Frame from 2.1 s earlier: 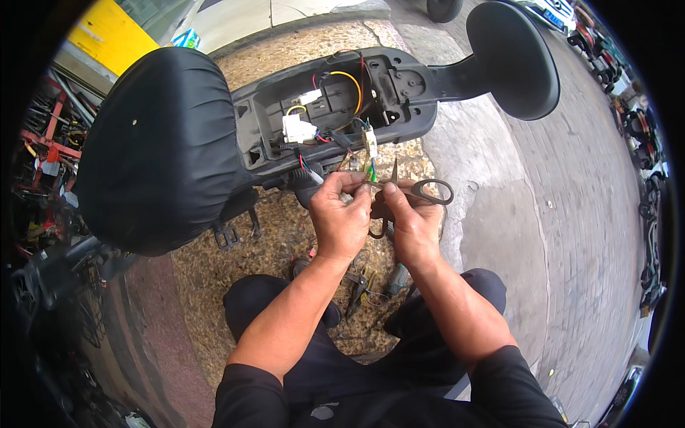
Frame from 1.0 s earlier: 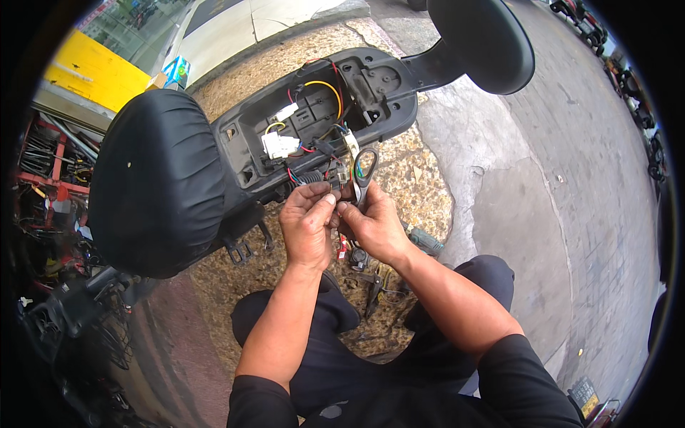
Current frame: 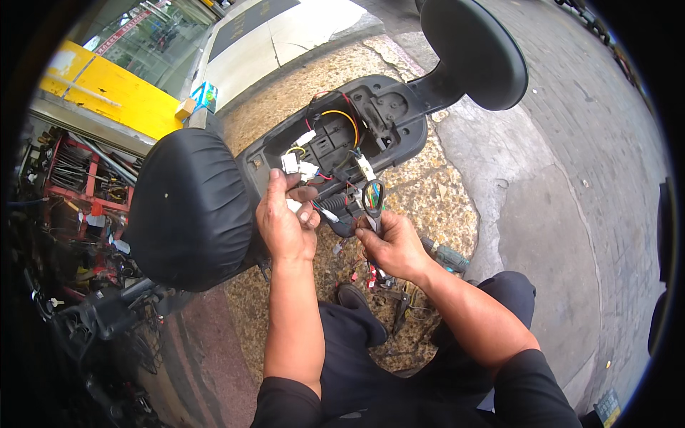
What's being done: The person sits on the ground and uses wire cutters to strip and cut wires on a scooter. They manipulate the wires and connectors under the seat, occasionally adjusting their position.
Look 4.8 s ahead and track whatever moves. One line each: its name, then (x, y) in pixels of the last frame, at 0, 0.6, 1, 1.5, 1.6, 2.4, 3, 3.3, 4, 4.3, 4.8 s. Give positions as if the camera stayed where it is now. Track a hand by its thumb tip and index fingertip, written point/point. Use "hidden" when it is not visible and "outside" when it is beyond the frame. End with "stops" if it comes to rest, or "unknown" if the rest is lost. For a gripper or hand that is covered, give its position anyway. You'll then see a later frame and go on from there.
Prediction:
small white connector housing: (293, 205) (310, 219) (304, 220) (304, 215) (305, 214) (307, 218) (310, 213) (316, 215) (330, 217) (330, 217) hidden
white plug with yellow wire: (304, 170) (314, 190) (305, 177) stops
bundle of coloured wires: (359, 223) (358, 222) (359, 222) (358, 223) (358, 222) (359, 223) (360, 225) (360, 224) (354, 230) stops
left hand: (275, 174)/(295, 180) (319, 197)/(314, 197) (317, 207)/(305, 197) (283, 201)/(315, 197) (283, 201)/(314, 196) (330, 208)/(316, 214) (326, 207)/(321, 199) (327, 208)/(317, 197) (317, 201)/(337, 200) (316, 199)/(342, 202) (342, 208)/(343, 200)

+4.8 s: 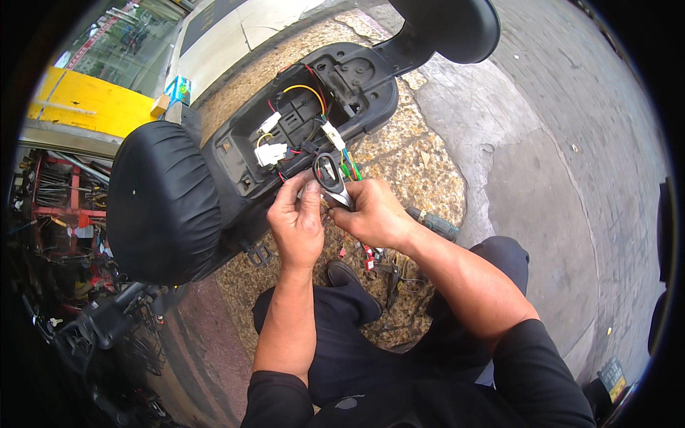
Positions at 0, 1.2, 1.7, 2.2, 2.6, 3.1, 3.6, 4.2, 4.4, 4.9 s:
black-handled scissors: (340, 196) (367, 196) (365, 193) (359, 196) (363, 197) (359, 194) (356, 190) (350, 188) (347, 187) (344, 188)
small white connector housing: hidden (338, 211) (330, 202) (328, 207) (332, 209) (327, 202) (328, 197) (322, 193) (321, 192) (316, 193)
white plug with yellow wire: (271, 154) (271, 154) (271, 154) (271, 154) (271, 154) (271, 154) (277, 155) (291, 182) stops
bundle of coloured wires: (326, 209) (351, 205) (347, 203) (345, 201) (347, 202) (341, 200) (339, 209) (335, 204) stops
left hand: (313, 182)/(315, 173) (341, 211)/(336, 197) (339, 206)/(330, 196) (338, 207)/(324, 201) (343, 210)/(328, 200) (334, 202)/(317, 195) (277, 159)/(277, 159) (299, 188)/(294, 187) (298, 187)/(282, 176) (319, 195)/(290, 180)
right hand: (337, 214)/(338, 211) (346, 211)/(348, 208) (347, 207)/(347, 207) (346, 211)/(343, 205) (347, 213)/(340, 204) (340, 209)/(335, 202) (335, 205)/(335, 200) (331, 201)/(333, 196) stops

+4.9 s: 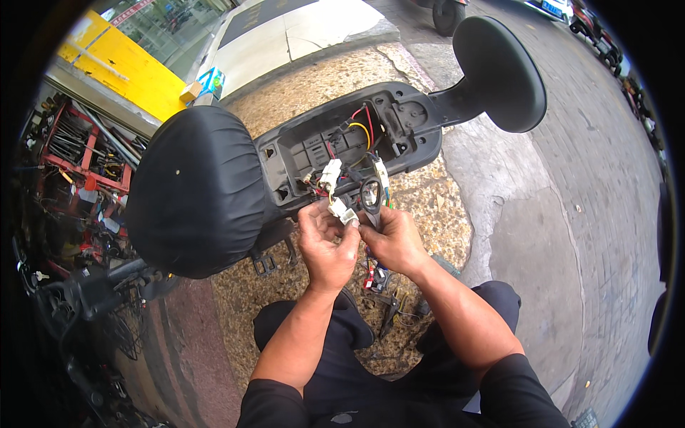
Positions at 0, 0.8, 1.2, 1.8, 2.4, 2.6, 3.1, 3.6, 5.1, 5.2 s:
black-handled scissors: (375, 218) (414, 199) (411, 198) (408, 198) (399, 212) (398, 216) (396, 217) (392, 219) (374, 221) (370, 223)
small white connector housing: (349, 217) (345, 219) (346, 220) (345, 218) (345, 220) (351, 226) (358, 233) (350, 231) (334, 237) (336, 237)
white plug with yellow wire: (337, 208) (335, 210) (336, 210) (335, 209) (325, 184) stops
bundle of coloured wires: (362, 231) (375, 222) (374, 222) (374, 219) (368, 230) (368, 230) (371, 230) (364, 230) stops
left hand: (353, 220)/(328, 200) (348, 220)/(325, 200) (349, 222)/(326, 200) (350, 223)/(326, 200) (351, 224)/(316, 194) (355, 232)/(320, 198) (361, 238)/(342, 209) (361, 236)/(352, 221) (357, 231)/(353, 230) (357, 231)/(353, 230)
right hand: (359, 227)/(360, 223) (391, 205)/(394, 200) (385, 204)/(390, 202) (388, 202)/(391, 200) (375, 222)/(379, 219) (372, 226)/(375, 223) (371, 229)/(374, 226) (370, 233)/(371, 227) stops

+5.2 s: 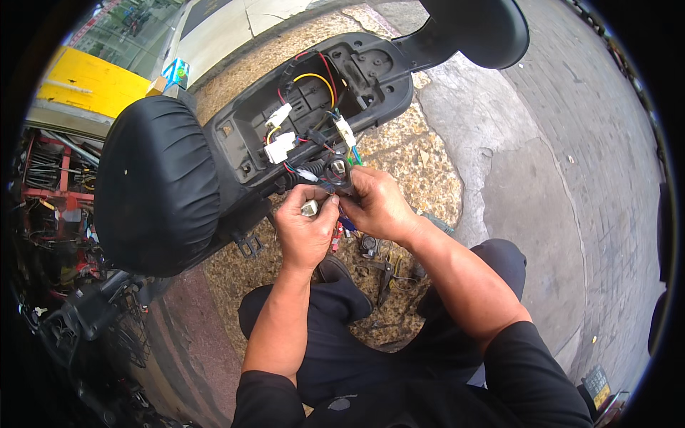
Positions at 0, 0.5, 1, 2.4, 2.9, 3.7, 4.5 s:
black-handled scissors: (345, 187) (356, 175) (357, 175) (362, 181) stops
small white connector housing: (309, 208) (305, 204) (304, 205) (316, 193) stops
left hand: (332, 197)/(327, 198) (320, 193)/(319, 192) (320, 194)/(320, 192) (308, 194)/(317, 190) stops
right hand: (342, 199)/(347, 191) (343, 190)/(340, 189) (343, 189)/(332, 175) (342, 183)/(340, 184) stops

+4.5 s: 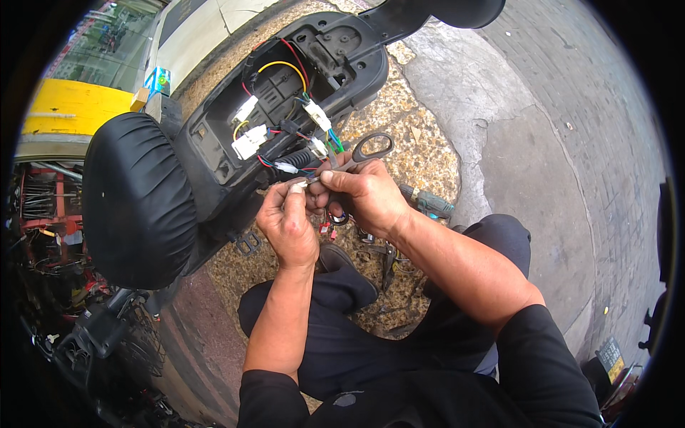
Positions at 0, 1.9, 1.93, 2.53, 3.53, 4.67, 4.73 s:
left hand: (295, 186)/(305, 185) (299, 186)/(292, 175) (301, 186)/(292, 174) (297, 186)/(286, 167) (291, 185)/(285, 166) (307, 190)/(294, 172) (305, 189)/(292, 172)

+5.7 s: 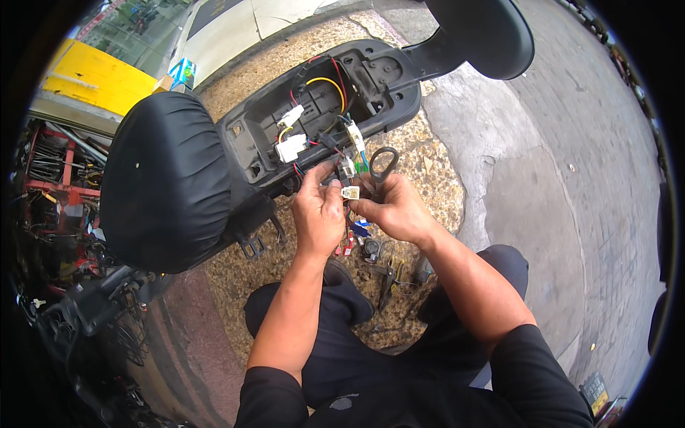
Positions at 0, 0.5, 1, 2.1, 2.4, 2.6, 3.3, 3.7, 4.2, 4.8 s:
small white connector housing: (350, 193) (359, 178) (350, 177) (340, 175) stops
bundle of coloured wires: (348, 208) (344, 198) (353, 195) stops
left hand: (333, 179)/(332, 165) (326, 179)/(325, 184) (344, 195)/(341, 202) (338, 197)/(342, 193) (341, 197)/(336, 198) (342, 196)/(333, 202) (343, 198)/(336, 203) (347, 198)/(341, 204) (349, 196)/(342, 205) (353, 198)/(346, 208)
right hand: (353, 205)/(354, 199) (360, 192)/(363, 194) (362, 186)/(370, 192) (353, 193)/(352, 186) (357, 193)/(354, 189) (355, 195)/(352, 195) (355, 191)/(352, 190) (359, 189)/(355, 187) stops

